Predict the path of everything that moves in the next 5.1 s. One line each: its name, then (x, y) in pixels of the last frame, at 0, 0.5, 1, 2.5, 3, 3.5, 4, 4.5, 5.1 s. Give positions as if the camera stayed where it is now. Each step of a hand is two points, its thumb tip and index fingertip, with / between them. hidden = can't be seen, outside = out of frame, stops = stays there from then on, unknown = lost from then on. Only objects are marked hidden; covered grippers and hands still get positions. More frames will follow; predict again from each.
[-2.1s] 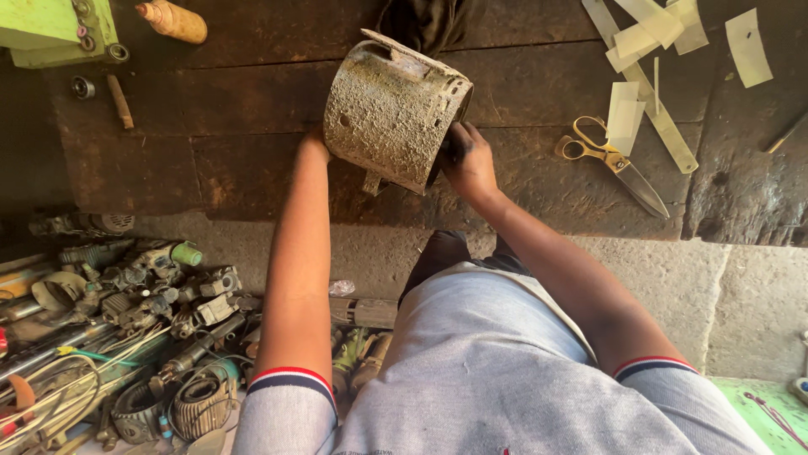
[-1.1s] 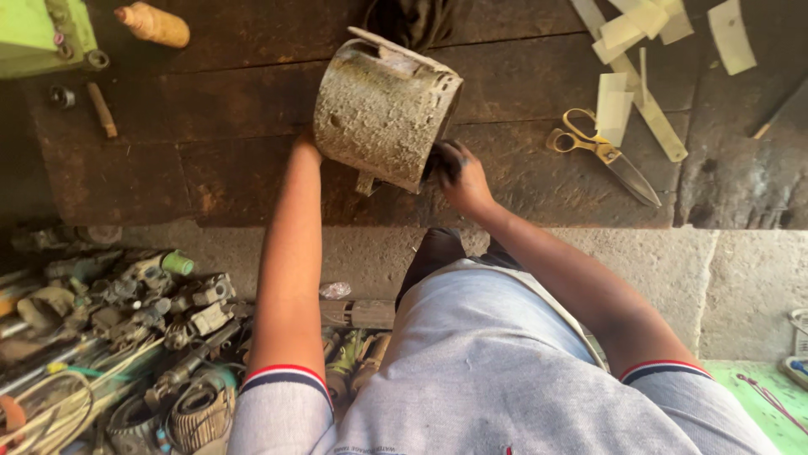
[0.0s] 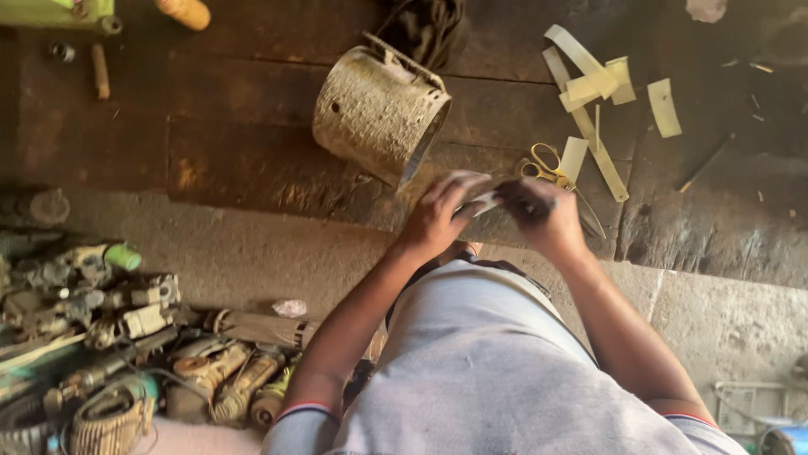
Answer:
brass-handled scissors: (563, 183) (563, 183) (563, 183) (563, 183) (563, 183) (563, 183) (555, 176) (549, 176) (546, 170)
short insulation paper strip: (482, 202) (480, 232) (512, 237) (473, 265) (489, 260) (505, 225) (494, 172) stops
left hand: (481, 202)/(482, 182) (481, 216)/(488, 209) (499, 222)/(501, 212) (471, 241)/(476, 238) (482, 242)/(484, 232) (504, 215)/(505, 213) (504, 202)/(509, 186) (495, 206)/(510, 185) (500, 194)/(516, 186)
right hand: (506, 193)/(503, 187) (494, 232)/(497, 220) (520, 227)/(520, 222) (483, 270)/(485, 259) (500, 250)/(504, 242) (518, 222)/(521, 217) (538, 177)/(541, 158) (538, 181)/(543, 179) (530, 175)/(541, 171)

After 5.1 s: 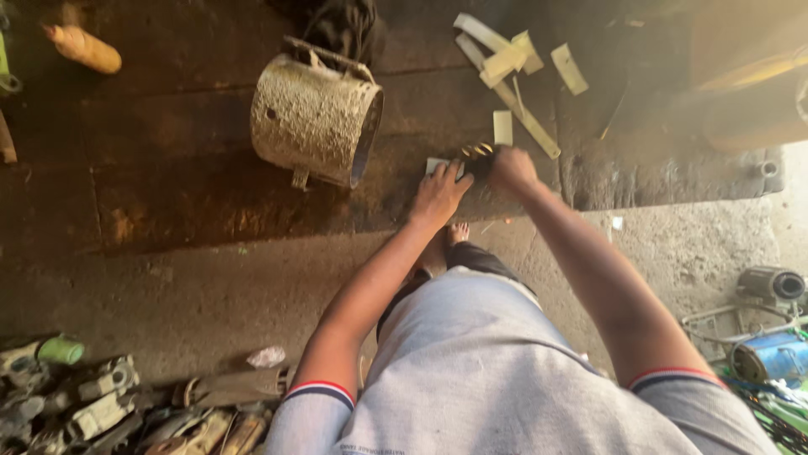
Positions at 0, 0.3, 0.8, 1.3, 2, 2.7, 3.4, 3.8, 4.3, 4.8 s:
brass-handled scissors: (494, 155) (498, 184) (503, 184) (483, 180) (489, 172) (509, 144) stops
short insulation paper strip: (442, 167) (465, 174) (454, 169) (444, 164) (447, 165) (444, 167) (368, 145) hidden hidden hidden
left hand: (457, 184)/(470, 174) (470, 208)/(468, 198) (456, 165)/(455, 165) (455, 199)/(455, 187) (458, 195)/(463, 186) (427, 166)/(425, 156) (381, 198)/(376, 189) (377, 204)/(372, 199) (382, 203)/(373, 200) (280, 175)/(266, 178)
right hand: (480, 163)/(489, 158) (475, 178)/(475, 175) (481, 176)/(493, 168) (479, 181)/(477, 166) (486, 168)/(478, 160) (450, 189)/(450, 156) (373, 150)/(373, 140) (367, 144)/(376, 137) (367, 148)/(371, 135) (370, 146)/(372, 142)

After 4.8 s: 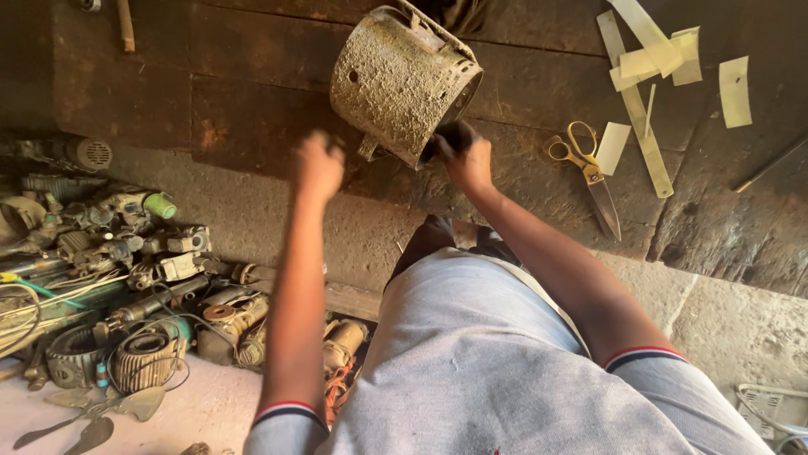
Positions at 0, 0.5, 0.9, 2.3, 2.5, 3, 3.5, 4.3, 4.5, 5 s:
crusty cylindrical motor housing: (404, 86) (406, 83) (405, 86) (405, 106) stops
short insulation paper strip: hidden hidden hidden (621, 80) (598, 110) (541, 216) (526, 243) (498, 287) (490, 285) (496, 261)
long insulation paper strip: (645, 29) (645, 29) (645, 29) (572, 69) (574, 80) (611, 102) stops
left hand: (342, 142)/(329, 139) (342, 66)/(356, 67) (344, 71)/(365, 76) (302, 158)/(313, 144) (304, 195)/(317, 181) (521, 224)/(525, 200) (528, 227)/(533, 221) (489, 269)/(490, 262) (487, 274)/(481, 268) (482, 266)/(480, 236)
right hand: (438, 135)/(441, 131) (440, 158)/(430, 142) (441, 152)/(432, 138) (605, 115)/(601, 100) (628, 121)/(633, 109) (571, 207)/(571, 191) (541, 253)/(546, 243) (505, 286)/(504, 278) (495, 286)/(502, 278) (513, 272)/(521, 258)

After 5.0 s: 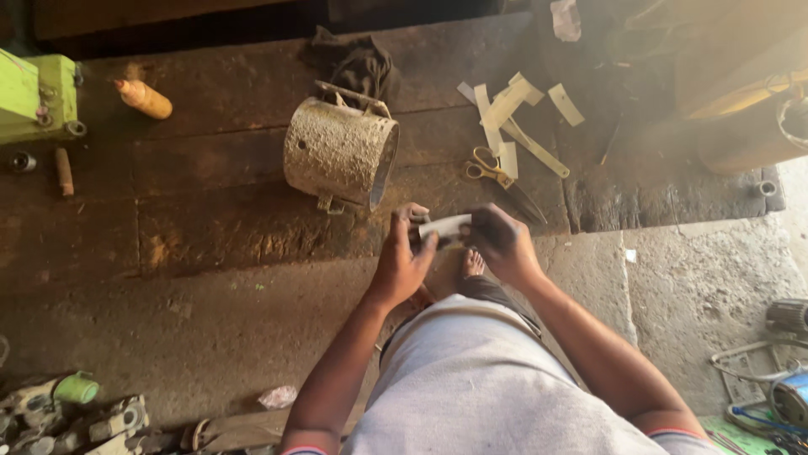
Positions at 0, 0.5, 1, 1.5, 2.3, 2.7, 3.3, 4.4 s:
brass-handled scissors: (502, 178) (502, 178) (502, 178) (502, 178) (478, 198) (483, 195) (488, 207) (483, 192)
short insulation paper strip: (446, 227) (441, 240) (451, 225) (458, 218) (442, 186) (443, 186) (455, 189) (444, 192)
left hand: (436, 236)/(425, 208) (441, 232)/(441, 226) (447, 219)/(446, 210) (456, 207)/(453, 206) (451, 215)/(454, 201) (454, 226)/(457, 203) (463, 203)/(471, 201) (461, 222)/(459, 203)
right hand: (463, 233)/(464, 220) (455, 247)/(449, 234) (459, 218)/(463, 211) (466, 214)/(472, 209) (473, 200)/(469, 185) (474, 198)/(466, 187) (472, 198)/(470, 199) (469, 204)/(480, 199)

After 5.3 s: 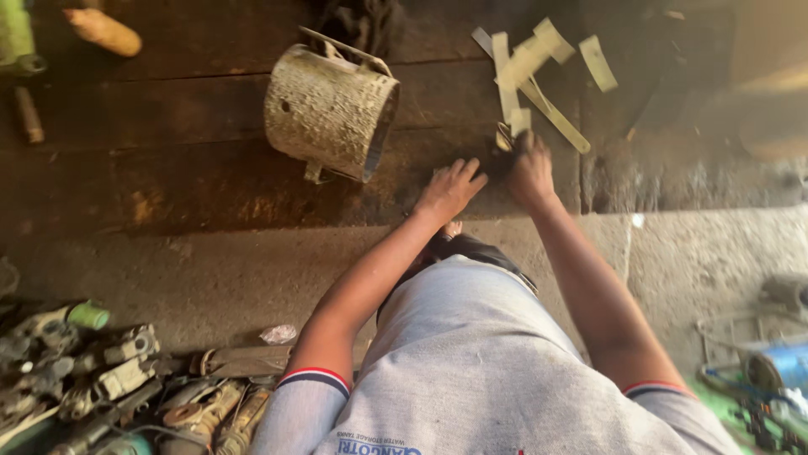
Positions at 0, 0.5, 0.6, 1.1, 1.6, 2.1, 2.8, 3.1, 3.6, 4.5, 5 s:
crusty cylindrical motor housing: (331, 112) (331, 112) (331, 112) (331, 112) (331, 112) (331, 112) (347, 105) (352, 113) (345, 103) (338, 119) (338, 119)
short insulation paper strip: (440, 168) (430, 171) (418, 173) hidden hidden hidden hidden hidden hidden hidden hidden
short insulation paper strip: hidden hidden hidden hidden hidden hidden (546, 30) (546, 30) (545, 36) (466, 211) (468, 230)
left hand: (470, 187)/(483, 177) (415, 169)/(415, 157) (402, 175)/(401, 166) (383, 203)/(382, 196) (379, 200)/(377, 194) (261, 145)/(264, 138) (314, 103)/(319, 101) (323, 99)/(327, 100) (273, 77)/(277, 75) (461, 204)/(461, 192) (466, 209)/(468, 200)
right hand: (500, 158)/(511, 139) (432, 187)/(426, 156) (423, 185)/(414, 160) (386, 123)/(382, 108) (386, 124)/(387, 96) (392, 112)/(394, 100) (408, 130)/(399, 106) (457, 92)/(449, 93) (533, 63)/(551, 28) (476, 203)/(475, 194) (481, 214)/(484, 207)

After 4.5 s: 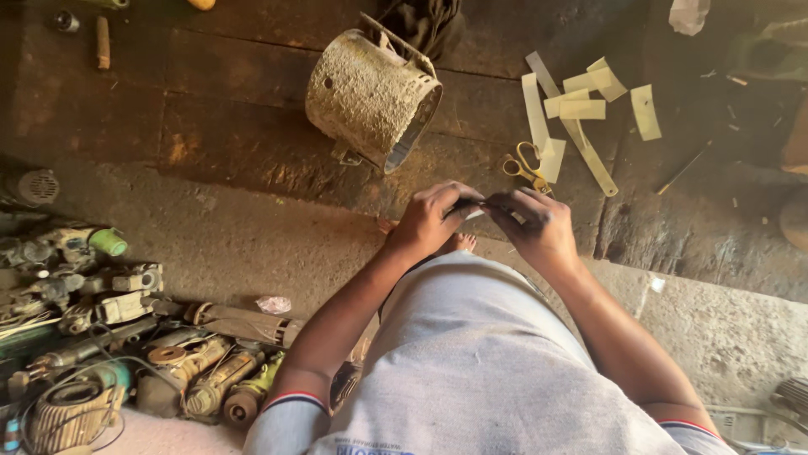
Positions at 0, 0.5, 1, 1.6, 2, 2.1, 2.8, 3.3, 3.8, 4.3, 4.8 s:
brass-handled scissors: (539, 183) (539, 183) (539, 183) (539, 183) (539, 183) (539, 183) (539, 183) (540, 166) (531, 189) (533, 184) (533, 179)
short insulation paper strip: (476, 212) (473, 232) (479, 234) (471, 222) (469, 234) (469, 237) (483, 240) (484, 200) (485, 173) (488, 168) (479, 175)
left hand: (474, 209)/(477, 197) (478, 216)/(482, 207) (477, 216)/(477, 209) (474, 227)/(470, 200) (474, 229)/(479, 220) (475, 228)/(478, 222) (486, 220)/(486, 217) (503, 180)/(498, 178) (492, 212)/(499, 192) (489, 208)/(500, 189) (493, 198)/(503, 192)
right hand: (488, 210)/(489, 201) (491, 223)/(495, 217) (488, 223)/(490, 213) (493, 228)/(498, 212) (486, 244)/(488, 233) (484, 244)/(486, 234) (495, 232)/(501, 224) (527, 184)/(541, 153) (517, 188)/(524, 174) stops

